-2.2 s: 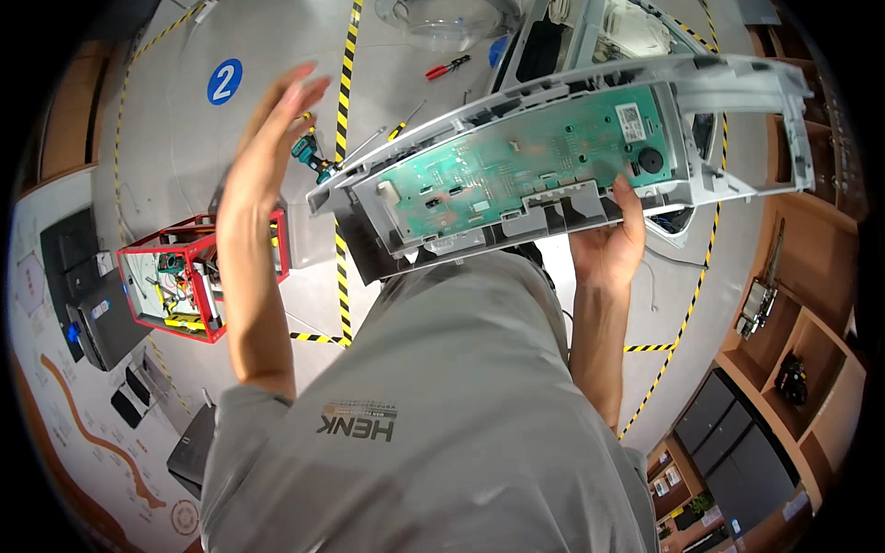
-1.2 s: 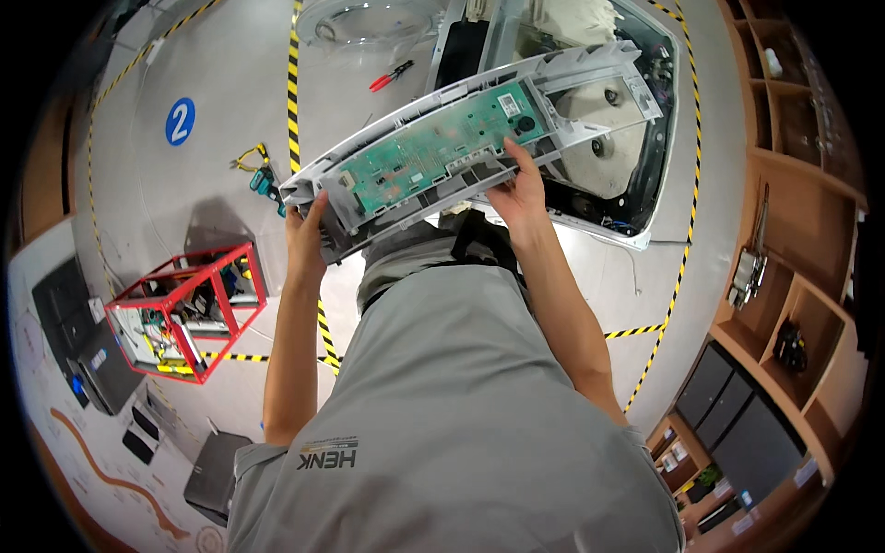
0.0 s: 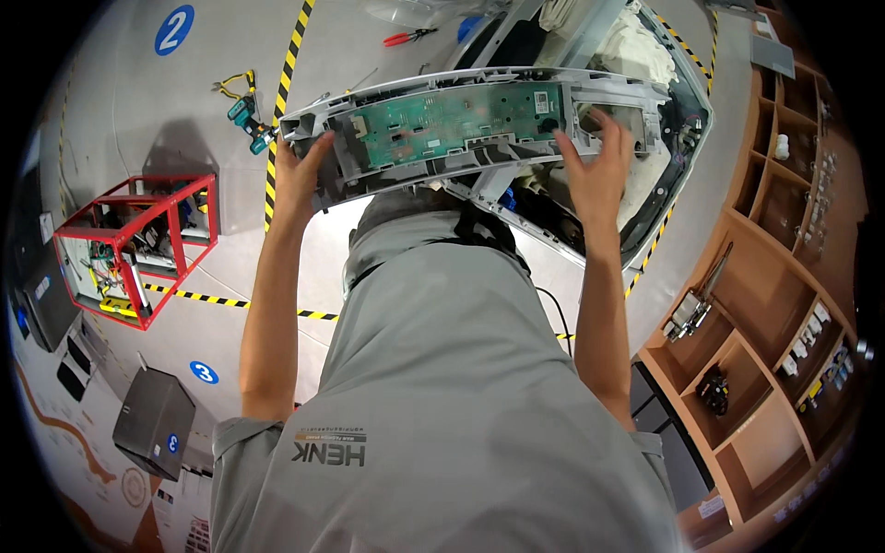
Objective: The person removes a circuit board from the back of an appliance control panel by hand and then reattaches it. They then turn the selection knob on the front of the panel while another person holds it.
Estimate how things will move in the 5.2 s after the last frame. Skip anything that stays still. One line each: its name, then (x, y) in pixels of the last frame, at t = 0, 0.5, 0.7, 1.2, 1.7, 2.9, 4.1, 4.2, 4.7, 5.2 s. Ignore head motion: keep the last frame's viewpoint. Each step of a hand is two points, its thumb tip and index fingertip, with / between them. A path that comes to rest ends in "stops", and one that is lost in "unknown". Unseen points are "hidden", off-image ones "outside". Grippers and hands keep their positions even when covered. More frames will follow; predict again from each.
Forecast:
grey appliance control panel with green circuit board: (473, 130) (466, 121) (463, 121) (462, 112) (455, 112) (443, 112) (443, 119) (444, 116) (441, 119) (451, 115)
left hand: (330, 133)/(316, 122) (351, 137)/(320, 120) (350, 138)/(315, 121) (355, 129)/(316, 117) (359, 132)/(311, 119) (362, 136)/(313, 123) (361, 139)/(310, 118) (361, 139)/(309, 117) (362, 137)/(310, 114) (355, 136)/(316, 120)
right hand: (560, 134)/(590, 117) (495, 94)/(522, 53) (493, 94)/(524, 58) (480, 93)/(516, 39) (430, 106)/(445, 53) (429, 136)/(417, 59) (402, 144)/(397, 68) (403, 142)/(403, 69) (422, 130)/(418, 59) (466, 124)/(463, 54)

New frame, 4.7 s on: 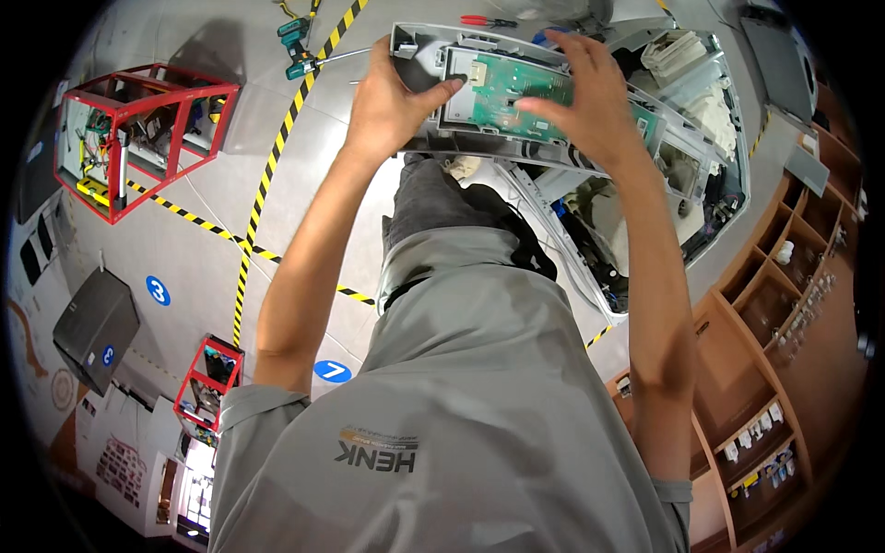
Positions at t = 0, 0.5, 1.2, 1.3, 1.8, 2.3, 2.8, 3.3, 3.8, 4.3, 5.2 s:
grey appliance control panel with green circuit board: (550, 105) (552, 106) (557, 111) (556, 109) (557, 114) (558, 112) (571, 116) (572, 118) (559, 115) (556, 106) (554, 95)
left hand: (457, 85)/(406, 39) (446, 82)/(405, 50) (445, 83)/(409, 49) (445, 79)/(410, 47) (443, 75)/(411, 46) (441, 70)/(410, 41) (435, 72)/(407, 41) (429, 72)/(402, 44) (436, 68)/(405, 38) (450, 61)/(414, 30) (457, 61)/(412, 28)
right hand: (526, 107)/(555, 38) (559, 122)/(591, 56) (598, 109)/(625, 60) (607, 114)/(630, 66) (599, 123)/(621, 72) (615, 135)/(637, 80) (622, 123)/(647, 74) (648, 124)/(659, 97) (604, 114)/(626, 89) (563, 90)/(583, 51) (511, 65)/(532, 34)

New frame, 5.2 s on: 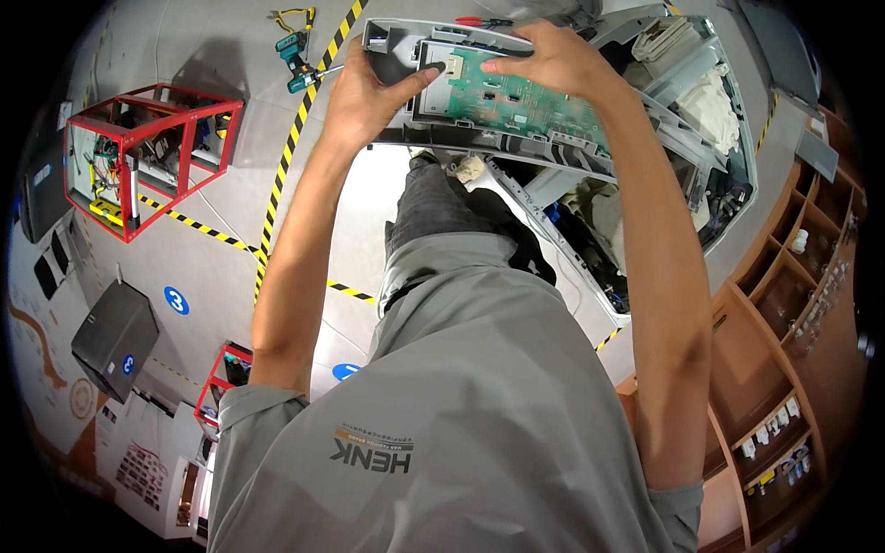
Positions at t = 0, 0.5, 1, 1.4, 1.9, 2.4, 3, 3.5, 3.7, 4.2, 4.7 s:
grey appliance control panel with green circuit board: (536, 100) (537, 99) (536, 102) (527, 100) (511, 108) (514, 107) (503, 98) (514, 104) (517, 105) (521, 108) (552, 119)
left hand: (433, 76)/(389, 45) (427, 72)/(383, 41) (423, 81)/(389, 39) (414, 79)/(391, 41) (419, 76)/(395, 50) (421, 76)/(399, 55) (417, 87)/(398, 50) (406, 86)/(392, 48) (405, 82)/(393, 49) (400, 81)/(389, 49) (387, 79)/(381, 54)
right hand: (489, 73)/(511, 37) (489, 72)/(508, 30) (480, 76)/(500, 32) (480, 71)/(496, 26) (435, 67)/(445, 29) (444, 70)/(454, 24) (456, 67)/(455, 29) (425, 161)/(414, 115) (433, 163)/(434, 117) (453, 160)/(467, 119) (509, 156)/(531, 116)

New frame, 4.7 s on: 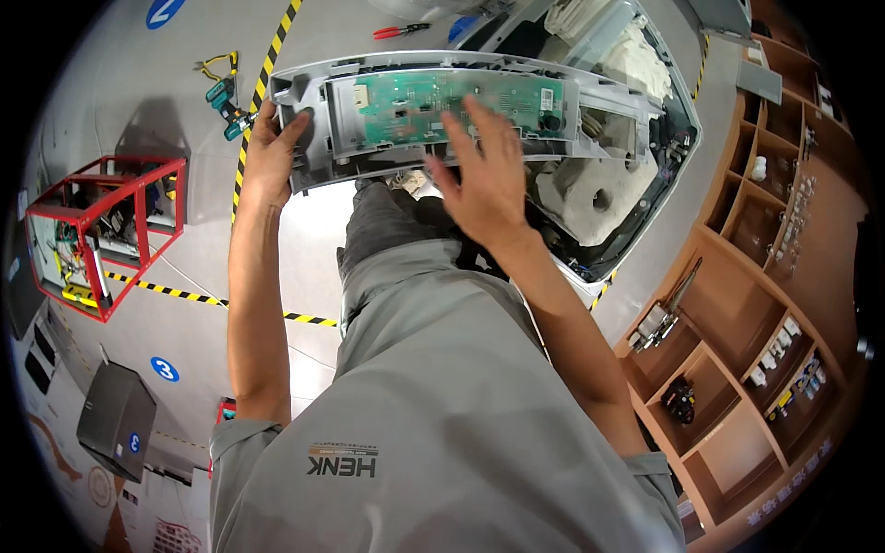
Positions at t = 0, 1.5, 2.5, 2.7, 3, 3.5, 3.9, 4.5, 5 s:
grey appliance control panel with green circuit board: (473, 113) (483, 108) (550, 103) (545, 97) (552, 97) (562, 104) (563, 110) (595, 155) (666, 71)
left hand: (307, 114)/(298, 90) (289, 118)/(289, 98) (281, 118)/(277, 100) (281, 120)/(278, 101) (277, 125)/(271, 102) (283, 128)/(277, 108) (289, 130)/(286, 117) (381, 101)/(336, 21) outside
right hand: (435, 160)/(448, 117) (594, 134)/(568, 129) (659, 188)/(645, 144) (634, 163)/(641, 137) (639, 150)/(644, 134) (658, 164)/(663, 141) (657, 161)/(658, 135) (683, 197)/(674, 177) (747, 162)/(738, 108)

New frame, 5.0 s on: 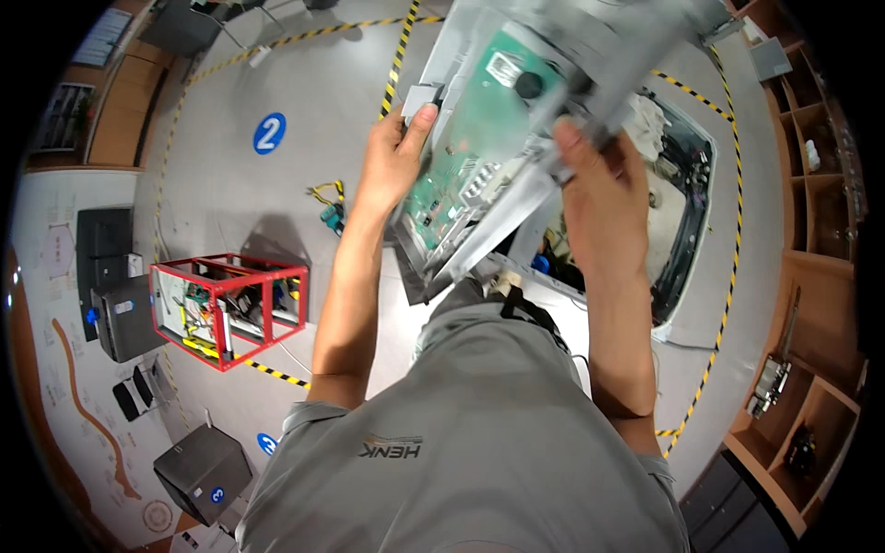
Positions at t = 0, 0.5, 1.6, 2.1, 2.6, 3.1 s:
grey appliance control panel with green circuit board: (523, 118) (357, 119) (375, 131) (357, 140) (411, 144) (486, 120)
round chrome selection knob: hidden (407, 79) (415, 93) (390, 81) (465, 90) hidden
left hand: (435, 107)/(437, 119) (413, 125)/(449, 127) (406, 155)/(448, 164) (403, 157)/(448, 170) (413, 151)/(458, 166) (427, 114)/(415, 120)
right hand: (558, 136)/(575, 100) (429, 180)/(461, 103) (435, 124)/(434, 74) (407, 214)/(463, 122) (438, 213)/(458, 143) (500, 219)/(491, 183)

